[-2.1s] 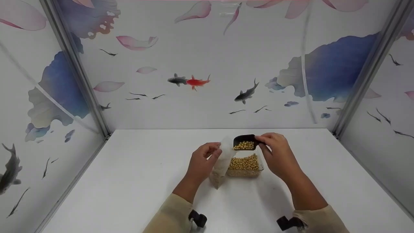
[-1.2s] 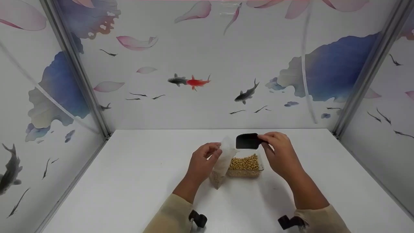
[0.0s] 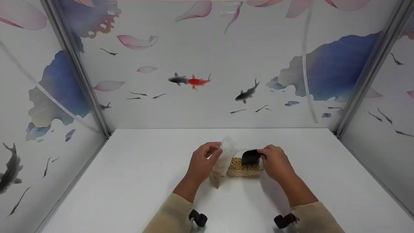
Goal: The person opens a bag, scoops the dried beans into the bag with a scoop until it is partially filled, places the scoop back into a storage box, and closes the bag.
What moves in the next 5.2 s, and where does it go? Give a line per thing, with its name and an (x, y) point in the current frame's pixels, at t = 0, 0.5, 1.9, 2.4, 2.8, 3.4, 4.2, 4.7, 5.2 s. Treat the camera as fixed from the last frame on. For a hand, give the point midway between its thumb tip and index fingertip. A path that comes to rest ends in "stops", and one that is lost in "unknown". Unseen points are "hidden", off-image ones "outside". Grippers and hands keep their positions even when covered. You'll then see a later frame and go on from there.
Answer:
black plastic scoop: (252, 157) (243, 160) (251, 141) (247, 139) (247, 139) (252, 138) (256, 157) (251, 162) (243, 163)
right hand: (262, 154) (252, 158) (265, 142) (260, 139) (260, 138) (265, 139) (265, 154) (259, 160) (250, 161)

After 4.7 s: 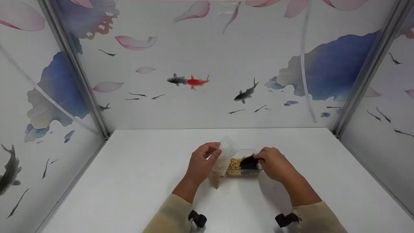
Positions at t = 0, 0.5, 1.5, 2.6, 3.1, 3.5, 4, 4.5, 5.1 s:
black plastic scoop: (250, 162) (242, 163) (244, 156) (247, 139) (238, 139) (239, 139) (251, 135) (254, 148) (253, 157)
right hand: (258, 159) (250, 161) (256, 154) (260, 138) (249, 137) (250, 137) (263, 135) (264, 145) (261, 153)

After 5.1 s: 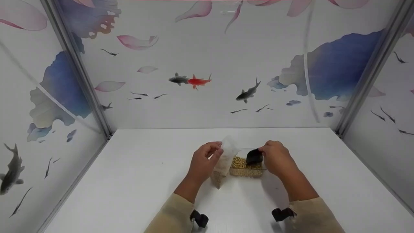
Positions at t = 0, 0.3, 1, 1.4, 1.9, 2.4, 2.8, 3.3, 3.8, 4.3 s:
black plastic scoop: (256, 157) (252, 158) (242, 159) (243, 157) (245, 154) (250, 146) (251, 138) (245, 137) stops
right hand: (263, 153) (260, 154) (251, 156) (252, 154) (256, 151) (263, 146) (264, 138) (258, 137) stops

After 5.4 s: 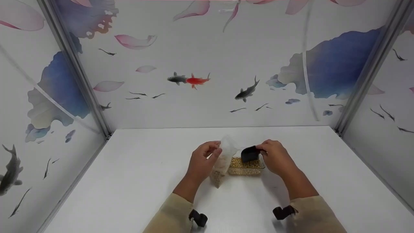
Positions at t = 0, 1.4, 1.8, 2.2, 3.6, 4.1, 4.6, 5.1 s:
black plastic scoop: (252, 153) (241, 160) (240, 158) (242, 156) (247, 139) (245, 138) (245, 139) (254, 140)
right hand: (261, 150) (250, 157) (250, 154) (253, 152) (261, 136) (258, 136) (259, 136) (267, 139)

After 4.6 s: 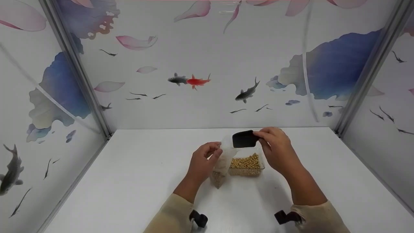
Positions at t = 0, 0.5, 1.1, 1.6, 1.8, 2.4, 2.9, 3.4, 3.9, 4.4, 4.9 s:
translucent plastic zip bag: (223, 163) (223, 163) (222, 163) (222, 162) (221, 163) (209, 165) (208, 167) (213, 167) (211, 168) (210, 168) (204, 170)
black plastic scoop: (246, 138) (255, 140) (243, 160) (252, 162) stops
left hand: (224, 151) (225, 151) (225, 150) (224, 150) (221, 149) (209, 149) (209, 149) (211, 151) (211, 148) (206, 144) (200, 146)
right hand: (259, 137) (268, 140) (253, 156) (247, 152) (239, 148) (223, 144) (225, 149) (225, 144) (215, 150) (212, 154) (217, 149)

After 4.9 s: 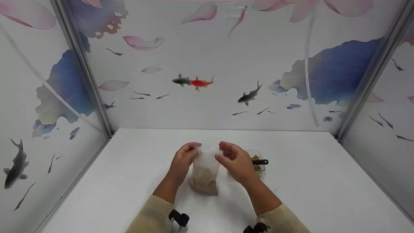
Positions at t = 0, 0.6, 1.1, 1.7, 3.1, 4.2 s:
left hand: (202, 147) (196, 148) (195, 147) (202, 149) (200, 148) (187, 138)
right hand: (220, 150) (220, 151) (220, 152) (215, 151) (214, 148) (229, 138)

